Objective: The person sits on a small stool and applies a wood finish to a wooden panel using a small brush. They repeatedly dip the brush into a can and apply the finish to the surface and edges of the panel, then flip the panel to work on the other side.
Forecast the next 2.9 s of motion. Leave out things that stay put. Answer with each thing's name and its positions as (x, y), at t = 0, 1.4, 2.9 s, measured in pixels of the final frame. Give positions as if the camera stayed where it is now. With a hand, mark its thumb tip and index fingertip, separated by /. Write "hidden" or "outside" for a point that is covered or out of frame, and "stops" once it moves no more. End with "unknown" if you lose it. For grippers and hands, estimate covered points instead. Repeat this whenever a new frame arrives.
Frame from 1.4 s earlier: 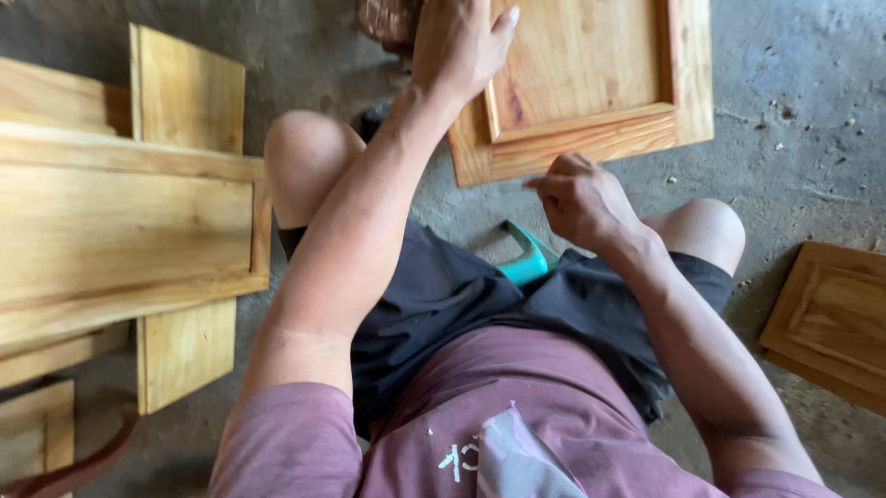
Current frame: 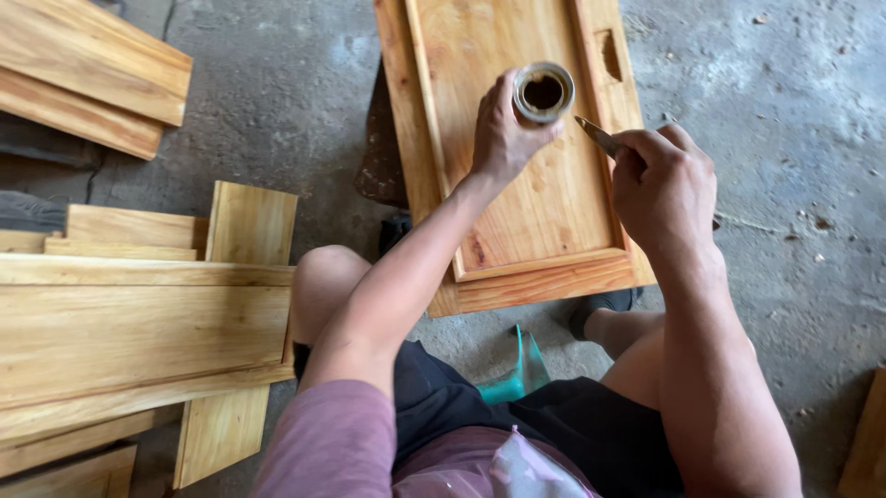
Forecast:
small open can of wood finish: (543, 94) (410, 96) (421, 85)
small flat brush: (606, 141) (545, 158) (540, 103)
left hand: (560, 124)/(523, 68) (437, 116)/(383, 68) (445, 105)/(393, 61)
right hand: (625, 149)/(615, 143) (565, 168)/(554, 159) (561, 120)/(553, 104)

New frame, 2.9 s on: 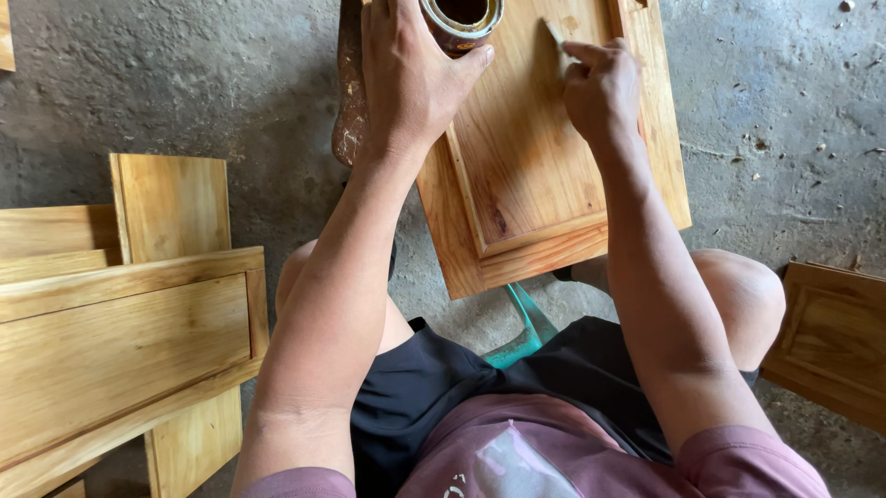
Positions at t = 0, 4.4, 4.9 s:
small flat brush: (562, 43) (546, 214) (542, 225)
right hand: (585, 65)/(576, 46) (576, 212)/(557, 209) (580, 215)/(556, 217)

